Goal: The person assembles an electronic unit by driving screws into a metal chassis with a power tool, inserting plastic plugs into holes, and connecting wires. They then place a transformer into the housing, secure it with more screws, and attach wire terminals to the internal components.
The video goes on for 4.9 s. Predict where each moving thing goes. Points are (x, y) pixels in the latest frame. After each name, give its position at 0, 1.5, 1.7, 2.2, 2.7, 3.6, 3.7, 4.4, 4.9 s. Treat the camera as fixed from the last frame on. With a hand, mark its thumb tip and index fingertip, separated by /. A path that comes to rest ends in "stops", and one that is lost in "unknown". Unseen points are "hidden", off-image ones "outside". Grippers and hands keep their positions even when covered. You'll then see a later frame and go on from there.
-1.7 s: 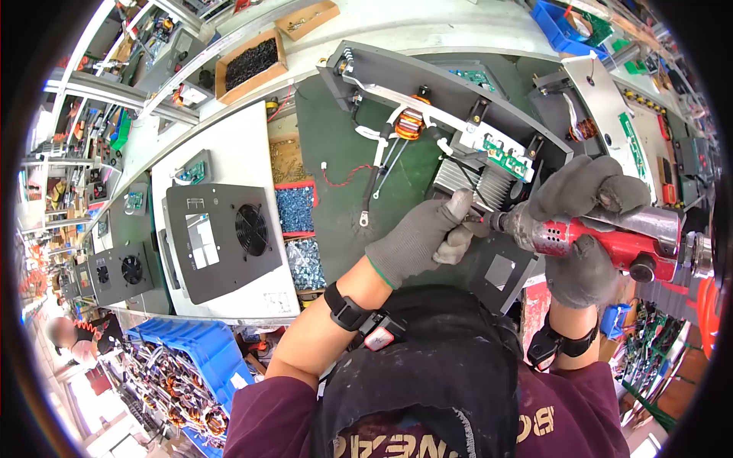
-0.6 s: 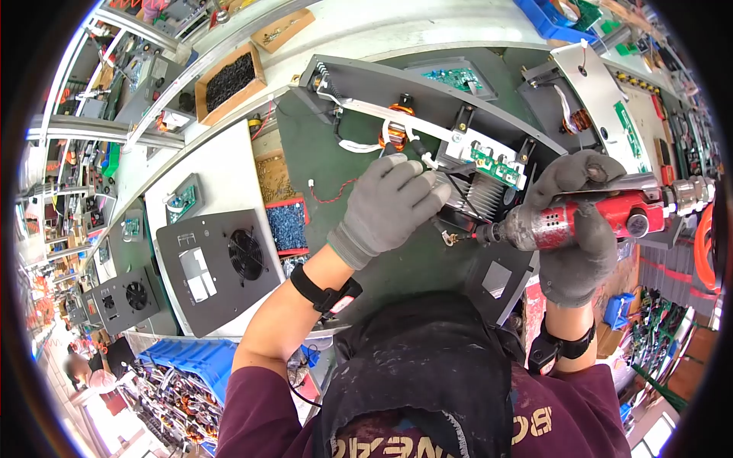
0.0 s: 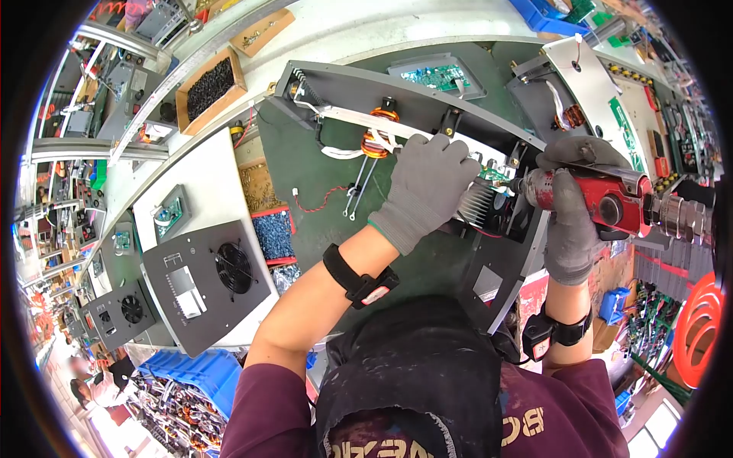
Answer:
red pneumatic screwdriver: (598, 199) (590, 183) (592, 183) (595, 168) (577, 175) (422, 215) (409, 214) (358, 112) (438, 97)
black-sleeved white cable with ring terminal: (472, 183) (439, 173) (416, 169) stops
left hand: (462, 181)/(466, 170) (401, 177)/(413, 157) (376, 191)/(374, 165) (272, 194)/(270, 188) (256, 186)/(254, 177) (338, 170)/(366, 154) (339, 169)/(366, 156) (258, 142)/(275, 142) (221, 149)/(225, 138)
right hand: (553, 175)/(584, 146) (552, 160)/(572, 134) (558, 168)/(569, 139) (553, 152)/(564, 123) (533, 166)/(575, 89) (403, 240)/(484, 113) (387, 245)/(457, 109) (323, 118)/(393, 41) (423, 84)/(487, 34)

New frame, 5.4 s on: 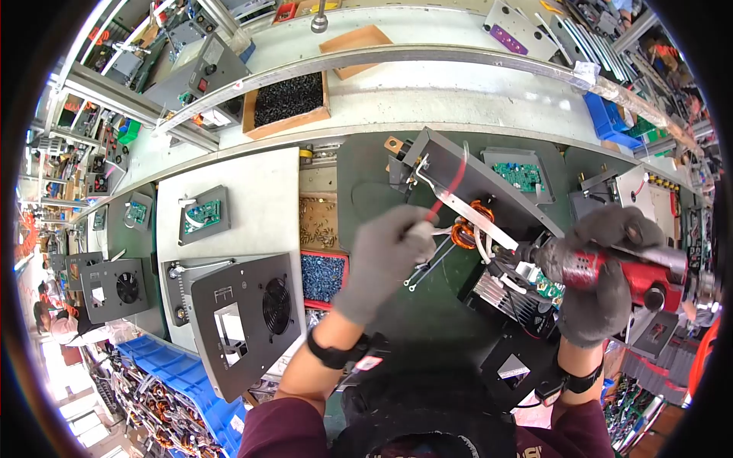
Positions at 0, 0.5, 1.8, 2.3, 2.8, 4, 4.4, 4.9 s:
red pneumatic screwdriver: (613, 273) (571, 204) (528, 185) (533, 175) (612, 413) hidden hidden hidden
dark metal chassis with coil and heatsink: (498, 231) (498, 231) (498, 231) (498, 231) (507, 248) (510, 306) (510, 306) (504, 293)
silver pneumatic wrench with long socket: (321, 14) hidden hidden hidden hidden outside hidden (550, 272)
red and black wire with white connector: (444, 197) (437, 254) (430, 265) (419, 259) (420, 325) stops
left hand: (421, 228)/(425, 216) (425, 267)/(426, 264) (418, 274)/(422, 280) (409, 267)/(417, 273) (447, 199)/(454, 202) (394, 308)/(405, 298) (380, 287)/(358, 249) (420, 283)/(405, 214)
right hand: (608, 271)/(631, 217) (563, 195)/(576, 151) (505, 179)/(522, 138) (495, 181)/(513, 138) (601, 404)/(616, 391) unknown

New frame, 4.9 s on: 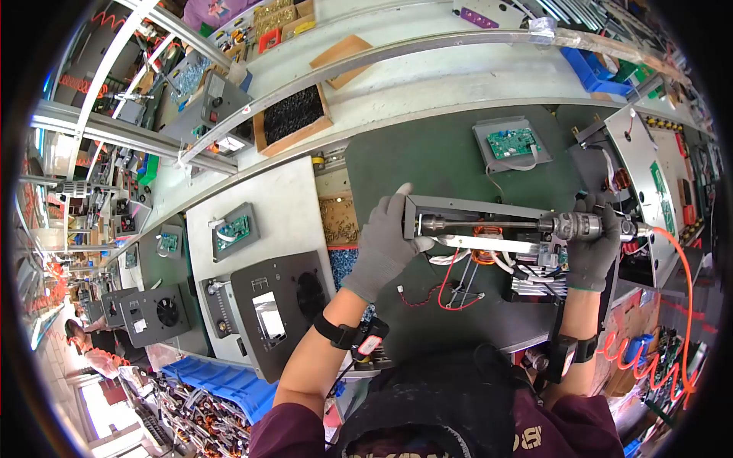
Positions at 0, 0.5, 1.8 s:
dark metal chassis with coil and heatsink: (510, 243) (509, 243) (522, 259)

